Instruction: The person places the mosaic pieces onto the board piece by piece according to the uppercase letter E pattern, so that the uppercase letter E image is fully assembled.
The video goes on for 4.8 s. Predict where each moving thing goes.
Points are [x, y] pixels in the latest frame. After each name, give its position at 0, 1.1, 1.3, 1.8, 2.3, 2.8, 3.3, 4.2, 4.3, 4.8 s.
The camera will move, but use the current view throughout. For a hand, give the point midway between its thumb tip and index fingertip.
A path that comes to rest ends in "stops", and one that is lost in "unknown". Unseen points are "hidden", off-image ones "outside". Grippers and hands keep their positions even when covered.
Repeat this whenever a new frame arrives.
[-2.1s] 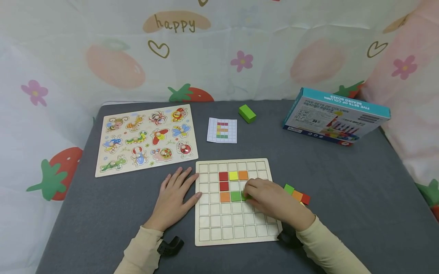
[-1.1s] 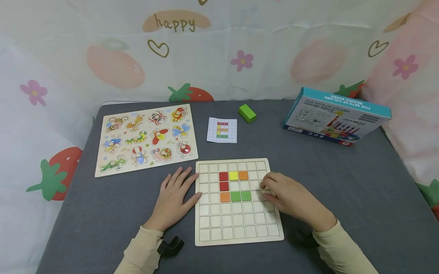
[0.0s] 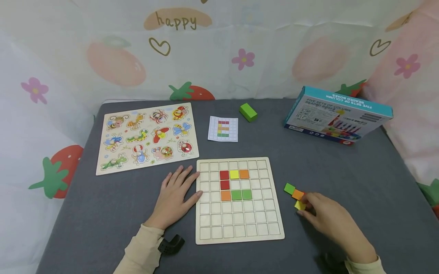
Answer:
yellow square tile: [300, 205] [294, 200] [284, 197] [243, 199] [228, 207] stops
red square tile: [306, 192] [306, 192] [306, 192] [306, 192] [306, 192] [306, 192] [306, 192] [306, 192] [300, 183] [300, 185]
right hand: [292, 205] [286, 201] [276, 198] [240, 199] [225, 207] [222, 207] [223, 206] [290, 188] [295, 188] [296, 186]

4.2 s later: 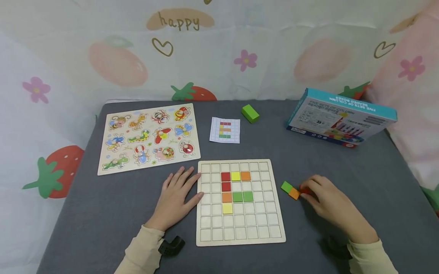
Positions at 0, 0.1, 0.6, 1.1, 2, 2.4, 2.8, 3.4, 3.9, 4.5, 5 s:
red square tile: [305, 190] [304, 189] [304, 189] [304, 185] [252, 207] [233, 219] [230, 219] stops
right hand: [292, 190] [297, 191] [298, 189] [297, 187] [250, 207] [233, 217] [229, 218] [227, 219] [228, 218] [265, 198] [287, 197]

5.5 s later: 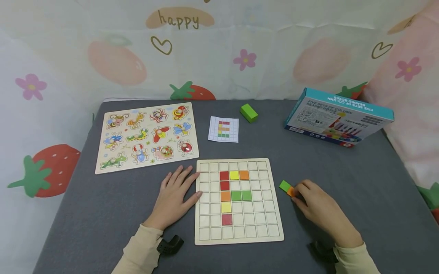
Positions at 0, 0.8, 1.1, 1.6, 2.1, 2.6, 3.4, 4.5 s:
orange square tile: [292, 192] [279, 198] [259, 211] [241, 220] stops
green square tile: [285, 186] [285, 186] [285, 186] [285, 186] [285, 186] [285, 186] [284, 186] [258, 209]
right hand: [284, 194] [275, 201] [258, 211] [240, 218] [235, 217] [236, 216] [276, 189] [257, 208]

